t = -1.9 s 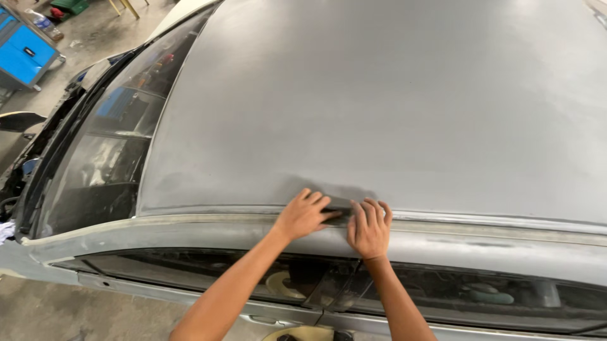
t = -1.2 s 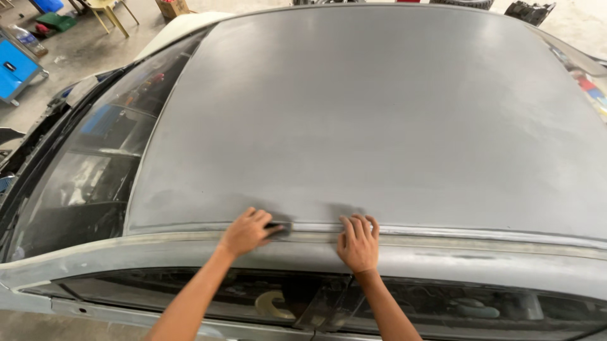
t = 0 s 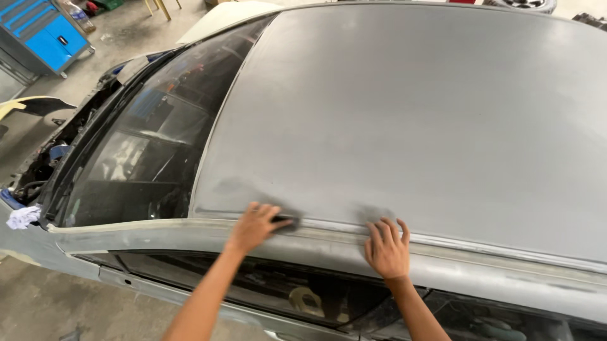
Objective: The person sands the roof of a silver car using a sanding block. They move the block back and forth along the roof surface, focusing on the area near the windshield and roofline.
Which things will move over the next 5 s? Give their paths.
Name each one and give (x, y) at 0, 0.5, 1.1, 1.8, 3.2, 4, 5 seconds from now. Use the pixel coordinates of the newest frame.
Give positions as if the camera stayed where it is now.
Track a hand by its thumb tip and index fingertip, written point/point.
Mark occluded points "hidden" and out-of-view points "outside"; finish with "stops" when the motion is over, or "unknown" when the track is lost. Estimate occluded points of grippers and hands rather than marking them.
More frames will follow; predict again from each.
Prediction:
sanding block wrapped in gray sandpaper: (278, 222) (278, 220) (269, 214) (295, 221) (319, 235) (311, 237) (321, 239)
left hand: (278, 229)/(294, 218) (287, 231)/(298, 220) (274, 232)/(289, 217) (303, 229)/(315, 223) (303, 243)/(308, 230) (306, 235)/(318, 229) (314, 245)/(328, 234)
right hand: (373, 238)/(372, 224) (381, 239)/(378, 226) (380, 235)/(378, 220) (380, 238)/(374, 223) (382, 243)/(376, 230) (380, 248)/(375, 234) (381, 250)/(375, 235)

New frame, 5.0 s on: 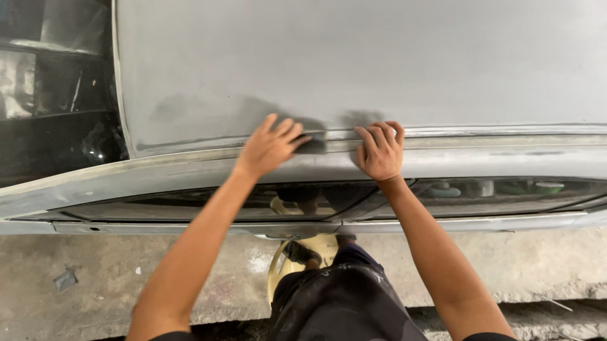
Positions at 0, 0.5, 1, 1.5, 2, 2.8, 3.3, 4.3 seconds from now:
sanding block wrapped in gray sandpaper: (297, 142) (246, 142) (244, 144) (265, 134) (253, 107) (280, 133) (266, 142) (274, 127)
left hand: (291, 150)/(304, 135) (242, 146)/(261, 135) (247, 154)/(260, 133) (267, 149)/(276, 129) (250, 110)/(260, 95) (287, 129)/(280, 120) (286, 151)/(275, 128) (269, 140)/(260, 140)
right hand: (365, 141)/(358, 127) (365, 140)/(356, 128) (365, 138)/(357, 128) (366, 130)/(361, 119) (366, 127)/(360, 116) (287, 173)/(297, 136) (282, 175)/(290, 141) (381, 134)/(374, 117)

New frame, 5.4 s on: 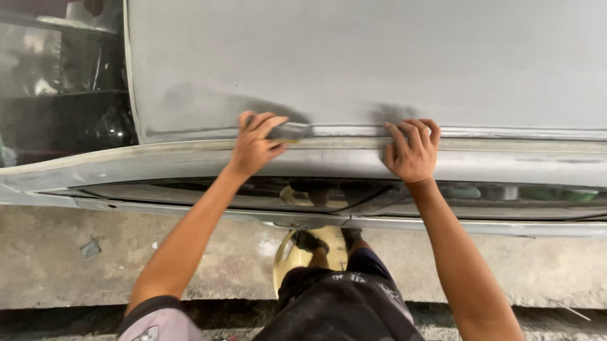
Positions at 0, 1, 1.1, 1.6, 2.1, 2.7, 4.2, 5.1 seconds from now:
sanding block wrapped in gray sandpaper: (281, 131) (288, 127) (293, 120) (290, 120) (290, 120) (264, 124) (302, 121) (291, 126)
left hand: (284, 145)/(283, 141) (294, 137)/(298, 131) (292, 136)/(294, 133) (284, 135)/(289, 128) (234, 136)/(231, 124) (238, 141)/(230, 128) (229, 150)/(214, 134) (236, 149)/(223, 137)
right hand: (397, 140)/(388, 123) (311, 152)/(303, 141) (312, 147)/(298, 130) (296, 136)/(285, 127) (304, 126)/(286, 123) (289, 132)/(279, 130) (305, 135)/(287, 133) (302, 133)/(286, 130)

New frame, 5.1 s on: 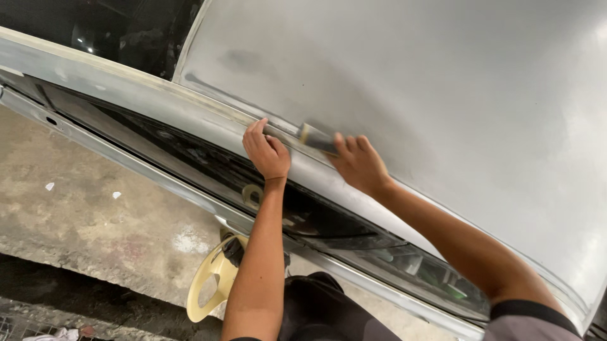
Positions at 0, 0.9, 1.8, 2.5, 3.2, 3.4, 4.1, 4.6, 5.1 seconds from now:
sanding block wrapped in gray sandpaper: (328, 143) (321, 133) (335, 132) (338, 135) (306, 119) (337, 133) (316, 123) (330, 128) (331, 133)
left hand: (268, 136)/(265, 119) (270, 134)/(268, 119) (266, 127)/(267, 112) (262, 125)/(265, 112) (269, 134)/(268, 120) (268, 133)/(270, 120) (267, 134)/(267, 118) (239, 123)/(215, 108) (232, 117)/(207, 105)
right hand: (334, 154)/(322, 144) (344, 151)/(322, 142) (343, 145)/(316, 138) (337, 149)/(332, 147) (312, 139)/(314, 141) (312, 142)/(314, 141) (313, 142)/(316, 143) (309, 140)/(310, 137) (305, 137)/(306, 135)

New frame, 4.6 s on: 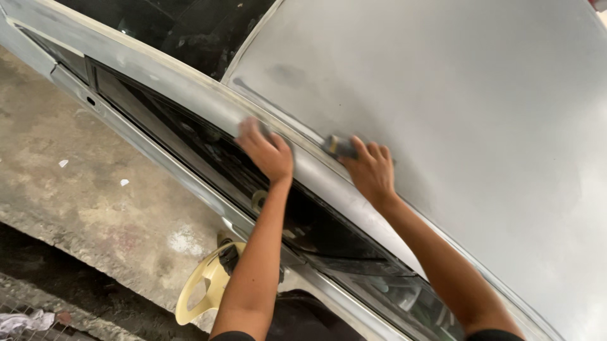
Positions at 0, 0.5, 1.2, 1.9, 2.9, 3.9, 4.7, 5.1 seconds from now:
sanding block wrapped in gray sandpaper: (357, 151) (356, 155) (335, 143) (331, 139) (323, 139) (344, 155) (332, 151) (319, 140)
left hand: (273, 132)/(254, 115) (266, 125)/(246, 111) (258, 123)/(242, 106) (255, 123)/(240, 107) stops
right hand: (335, 158)/(337, 155) (332, 155)/(333, 153) (339, 159)/(332, 158) (326, 150)/(322, 148) (325, 154)/(323, 153) (326, 156)/(325, 155) (316, 154)/(321, 154) (306, 146)/(309, 145)

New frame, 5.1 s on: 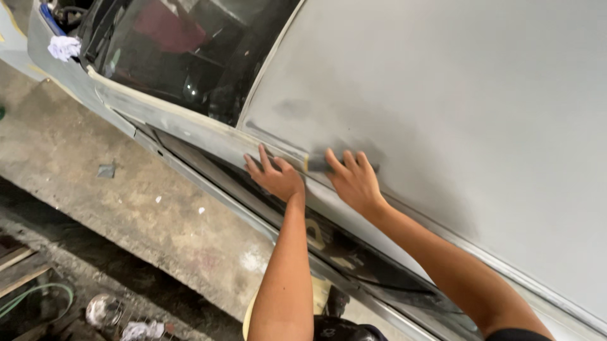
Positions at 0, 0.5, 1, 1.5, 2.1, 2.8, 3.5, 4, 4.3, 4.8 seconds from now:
sanding block wrapped in gray sandpaper: (339, 164) (335, 160) (310, 146) (282, 129) (290, 135) (285, 129) (288, 130) (284, 132) (332, 152) (344, 155)
right hand: (325, 173)/(329, 171) (318, 166)/(320, 161) (310, 161)/(307, 158) (291, 150)/(290, 147) (280, 147)/(279, 143) (281, 145)/(273, 138) (278, 154)/(268, 136) (289, 151)/(289, 142) (312, 162)/(308, 156) (335, 168)/(337, 162)

